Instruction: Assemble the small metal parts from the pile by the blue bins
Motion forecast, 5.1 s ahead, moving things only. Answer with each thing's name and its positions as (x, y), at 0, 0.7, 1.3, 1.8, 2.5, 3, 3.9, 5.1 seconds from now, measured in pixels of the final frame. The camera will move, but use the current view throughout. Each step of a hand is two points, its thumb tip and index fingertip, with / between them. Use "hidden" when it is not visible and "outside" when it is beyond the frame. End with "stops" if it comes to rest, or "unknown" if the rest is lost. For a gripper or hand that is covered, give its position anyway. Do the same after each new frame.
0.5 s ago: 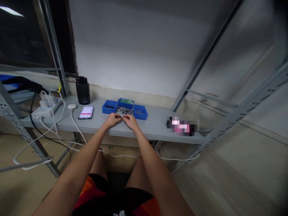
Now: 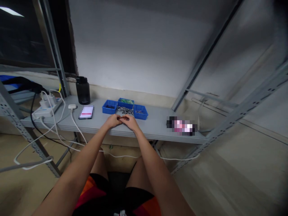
left hand: (122, 122)/(121, 123) (121, 118)/(122, 118) (124, 119)/(124, 119) (121, 119)/(122, 119) (122, 117)/(122, 117) (121, 117)/(121, 117) (123, 114)/(125, 115) (122, 116)/(123, 117)
right hand: (120, 120)/(120, 118) (126, 117)/(125, 118) (122, 120)/(121, 121) (124, 117)/(123, 117) (122, 119)/(121, 119) (126, 115)/(125, 115) (133, 117)/(131, 111) (125, 117)/(123, 117)

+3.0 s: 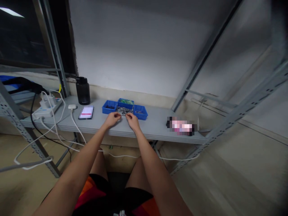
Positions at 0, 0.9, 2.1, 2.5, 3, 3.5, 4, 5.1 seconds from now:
right hand: (126, 116)/(124, 116) (133, 117)/(131, 112) (125, 118)/(123, 117) (125, 118)/(123, 117) (126, 116)/(124, 115) (124, 118)/(123, 118) (126, 117)/(125, 116) (124, 119)/(123, 118)

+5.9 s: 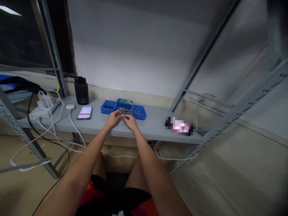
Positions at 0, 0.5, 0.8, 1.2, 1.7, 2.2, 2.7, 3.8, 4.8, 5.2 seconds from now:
left hand: (122, 116)/(122, 115) (124, 115)/(121, 115) (122, 116)/(122, 116) (124, 117)/(124, 117) (122, 115)/(123, 115) (126, 119)/(125, 121) (111, 105)/(110, 106) (120, 116)/(122, 116) (120, 117)/(122, 115) (123, 118)/(124, 118)
right hand: (123, 118)/(121, 118) (122, 118)/(121, 118) (125, 116)/(124, 116) (121, 119)/(121, 119) (123, 117)/(123, 118) (126, 115)/(125, 115) (124, 119)/(124, 116) (126, 119)/(126, 120) (129, 120)/(126, 118) (125, 119)/(123, 118)

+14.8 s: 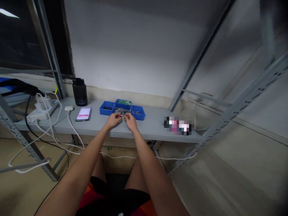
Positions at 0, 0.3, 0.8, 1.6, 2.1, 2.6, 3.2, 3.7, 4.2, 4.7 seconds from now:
left hand: (121, 118)/(122, 118) (121, 118)/(122, 118) (124, 117)/(123, 118) (116, 117)/(118, 116) (115, 119)/(116, 120) (117, 119)/(118, 119) (118, 119)/(119, 120) (118, 118)/(119, 119) (119, 120)/(120, 121) (117, 114)/(117, 114)
right hand: (125, 116)/(124, 116) (123, 117)/(123, 117) (122, 119)/(120, 119) (125, 115)/(122, 113) (121, 113)/(120, 113) (121, 114)/(118, 110) (121, 118)/(120, 117) (119, 120)/(118, 120) (121, 118)/(120, 117) (120, 120)/(120, 117)

